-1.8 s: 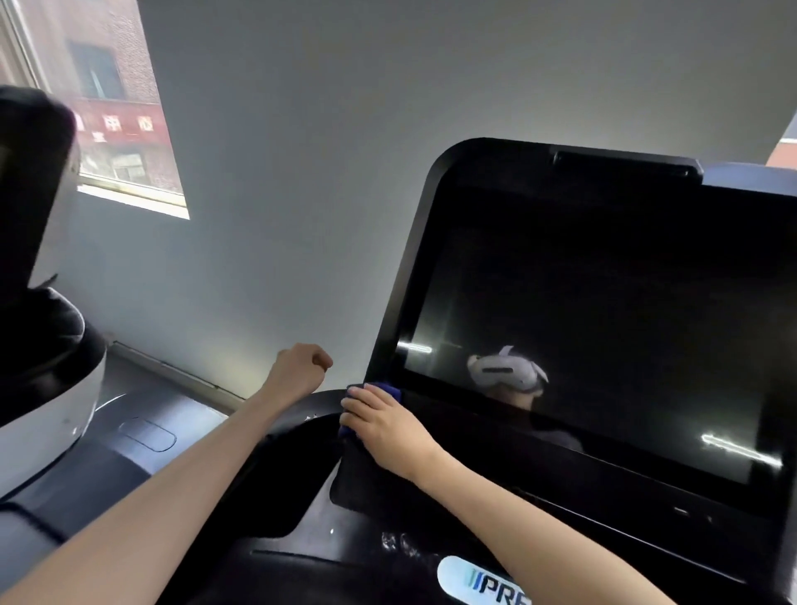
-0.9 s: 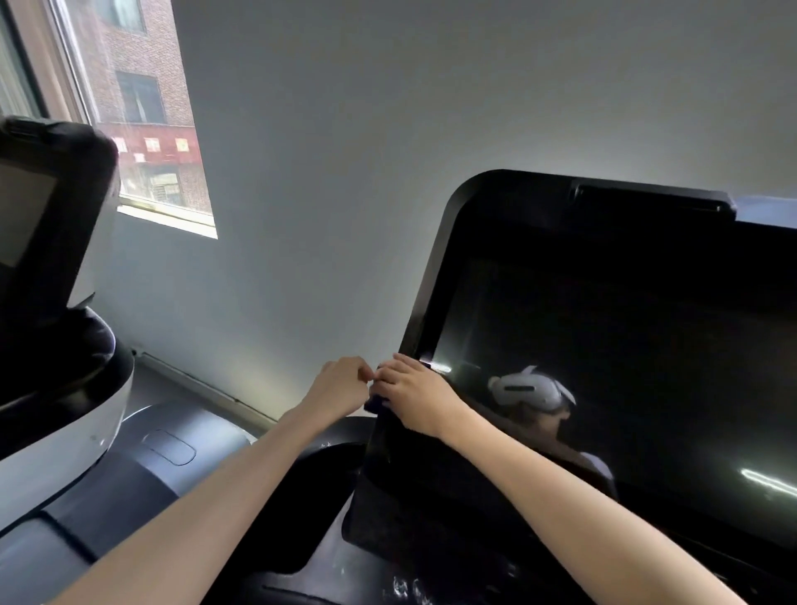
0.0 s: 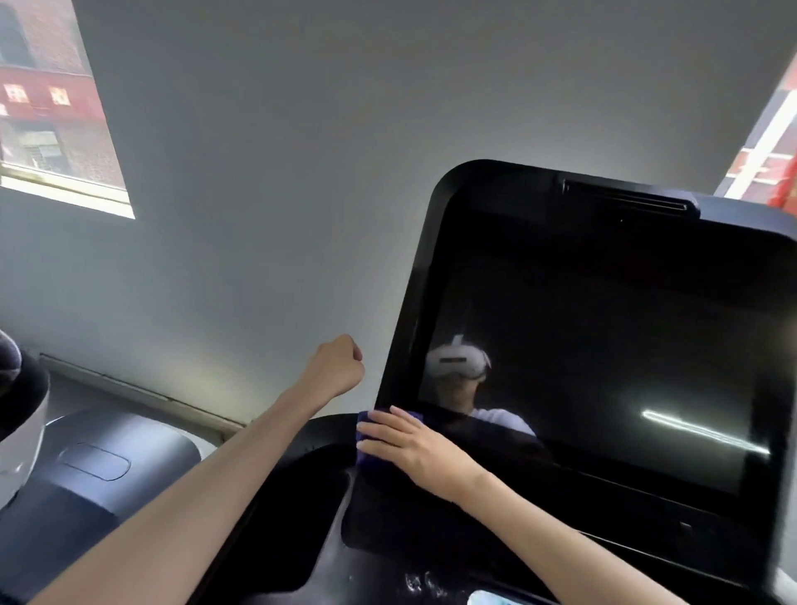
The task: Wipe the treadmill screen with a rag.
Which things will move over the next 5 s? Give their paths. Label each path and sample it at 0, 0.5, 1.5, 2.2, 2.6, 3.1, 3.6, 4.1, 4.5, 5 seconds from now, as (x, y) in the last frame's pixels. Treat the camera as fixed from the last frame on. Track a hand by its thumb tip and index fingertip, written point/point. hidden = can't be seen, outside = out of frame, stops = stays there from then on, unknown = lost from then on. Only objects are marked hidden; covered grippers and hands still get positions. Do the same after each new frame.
blue rag: (380, 437) (382, 449) (414, 354) (391, 449) (433, 444) (615, 490) (673, 509) (739, 536) (764, 510) (791, 491)
left hand: (344, 361)/(356, 352) (351, 372)/(366, 366) (347, 382)/(367, 371) (353, 417)/(364, 402) (394, 407)/(378, 427) (380, 423)/(388, 434) (374, 421)/(381, 424) (567, 464)/(572, 453) (649, 507)/(665, 489) (685, 520)/(703, 503)
right hand: (387, 456)/(358, 442) (403, 471)/(367, 448) (417, 387)/(411, 350) (392, 489)/(382, 448) (418, 470)/(424, 438) (601, 513)/(611, 498) (668, 549)/(670, 523) (744, 601)/(738, 558) (761, 552)/(761, 529) outside/(796, 501)

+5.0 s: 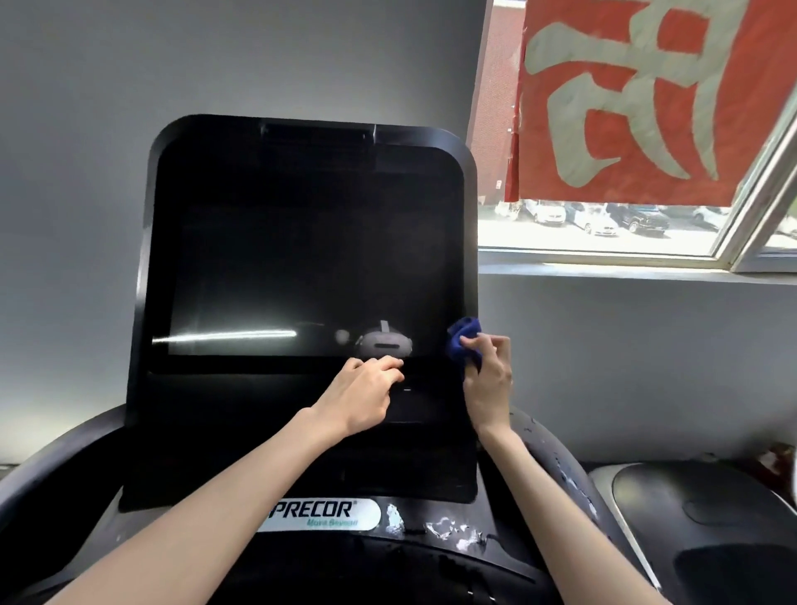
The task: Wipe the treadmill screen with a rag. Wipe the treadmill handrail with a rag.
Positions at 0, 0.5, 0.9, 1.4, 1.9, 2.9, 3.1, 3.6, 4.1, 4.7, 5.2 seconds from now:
blue rag: (464, 339) (482, 367) (543, 404) (536, 375) (498, 416) (498, 415) (521, 434) (545, 454) (563, 450) (547, 427) (569, 427)
left hand: (386, 382)/(408, 367) (422, 379)/(444, 362) (448, 392)/(470, 354) (438, 420)/(456, 393) (440, 419)/(460, 391) (444, 406)/(459, 382) (439, 424)/(452, 390) (510, 442)/(516, 411) (561, 428)/(565, 428) (553, 359)/(556, 366) (576, 367)/(585, 373)
right hand: (471, 362)/(467, 345) (487, 374)/(480, 362) (550, 392)/(538, 386) (547, 376)/(531, 366) (496, 400)/(513, 395) (502, 408)/(514, 395) (532, 430)/(542, 417) (554, 447)/(573, 447) (575, 409)/(574, 414) (609, 365)/(607, 381) (589, 383)/(582, 379)

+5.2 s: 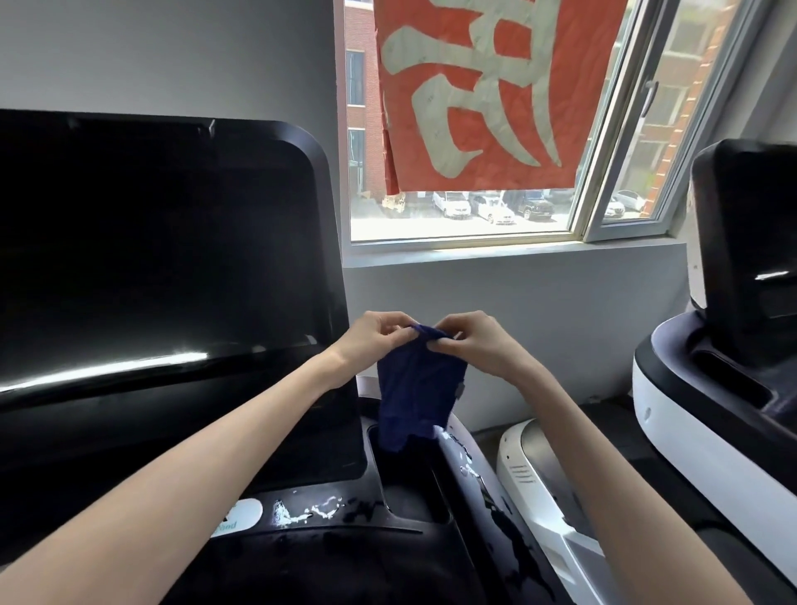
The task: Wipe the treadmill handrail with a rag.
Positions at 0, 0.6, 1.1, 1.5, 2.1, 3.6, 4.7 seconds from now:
blue rag: (417, 384) (411, 398) (400, 404) (422, 401) (425, 403) (410, 390) (450, 421)
left hand: (416, 330)/(425, 334) (421, 353)/(401, 365) (406, 356)/(399, 352) (416, 348)/(398, 330) (387, 377)/(411, 369) (301, 404)/(330, 369) (311, 407)/(326, 373)
right hand: (429, 342)/(426, 340) (458, 361)/(436, 341) (414, 360)/(403, 360) (421, 362)/(427, 371) (460, 403)/(438, 393) (388, 375)/(401, 365) (413, 430)/(443, 398)

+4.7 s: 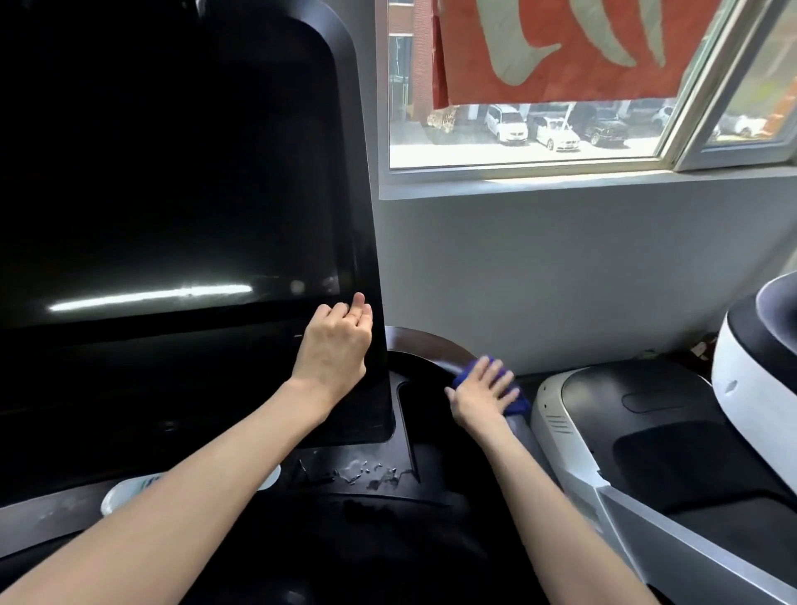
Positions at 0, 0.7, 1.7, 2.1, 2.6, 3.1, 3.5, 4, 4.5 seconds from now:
blue rag: (492, 384) (521, 434) (539, 479) (497, 400) (525, 462) (513, 427) (571, 550) outside (553, 518)
left hand: (332, 365)/(351, 327) (361, 375)/(372, 323) (388, 485)/(395, 458) (438, 537)/(430, 466) (430, 538)/(420, 482) (431, 538)/(420, 491) (433, 545)/(425, 497) (433, 544)/(429, 467) (401, 488)/(381, 428)
right hand: (448, 390)/(486, 357) (475, 436)/(527, 408) (490, 482)/(545, 443) (461, 410)/(500, 370) (484, 537)/(513, 455) (473, 447)/(511, 396) outside/(560, 538) outside/(603, 600) (509, 538)/(537, 496)

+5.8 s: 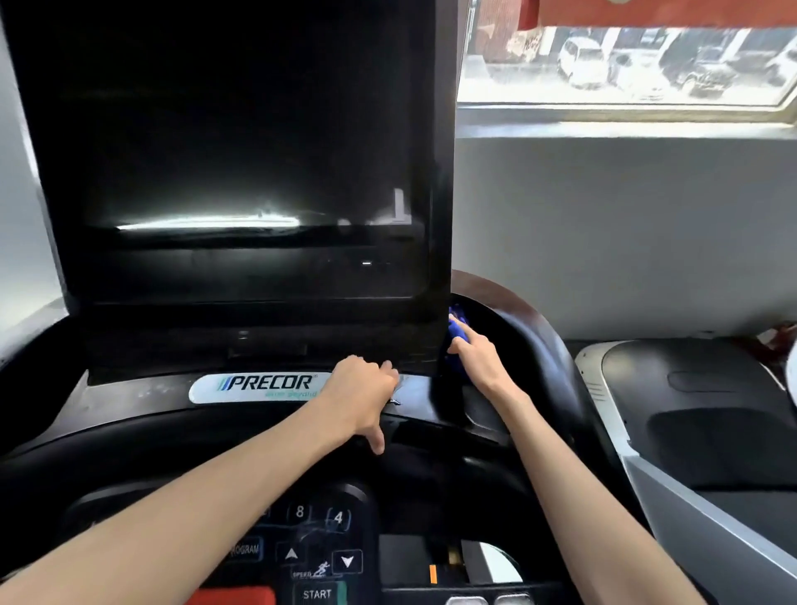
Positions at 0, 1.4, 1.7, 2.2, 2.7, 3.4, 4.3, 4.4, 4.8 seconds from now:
blue rag: (457, 329) (423, 392) (359, 384) (350, 383) (357, 388) (410, 395) (406, 412) (438, 429) (462, 444)
left hand: (383, 448)/(389, 374) (297, 425)/(298, 365) (285, 438)/(294, 367) (282, 437)/(288, 371) (280, 441)/(287, 378) (269, 446)/(284, 386) (270, 444)/(287, 385) (271, 446)/(291, 382) (276, 445)/(292, 379)
right hand: (456, 351)/(441, 318) (394, 398)/(407, 362) (321, 403)/(324, 363) (310, 409)/(312, 365) (304, 413)/(327, 357) (367, 407)/(394, 364) (360, 434)/(384, 381) (398, 443)/(425, 392) (419, 437)/(453, 406)

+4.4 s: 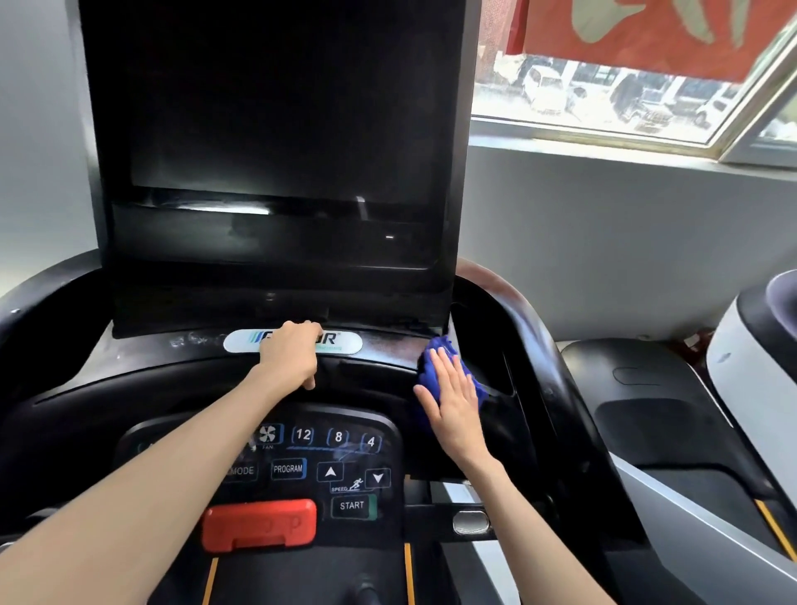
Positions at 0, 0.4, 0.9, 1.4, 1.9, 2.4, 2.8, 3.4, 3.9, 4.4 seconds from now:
blue rag: (448, 377) (465, 392) (469, 385) (515, 328) (486, 316) (483, 326) (473, 354) (467, 368) (488, 358) (420, 337)
left hand: (303, 390)/(318, 338) (308, 389)/(317, 336) (303, 385)/(313, 344) (423, 386)/(414, 333) (414, 397)/(419, 343) (415, 399)/(424, 338) (412, 400)/(419, 338) (412, 400)/(416, 337) (418, 396)/(424, 332) (326, 389)/(328, 307)
right hand: (417, 385)/(434, 349) (429, 386)/(456, 363) (453, 395)/(458, 370) (515, 349)/(495, 336) (488, 350)/(481, 352) (480, 352)/(476, 354) (486, 366)/(457, 359) (498, 364)/(474, 377) (494, 353)/(471, 336) (402, 354)/(403, 323)

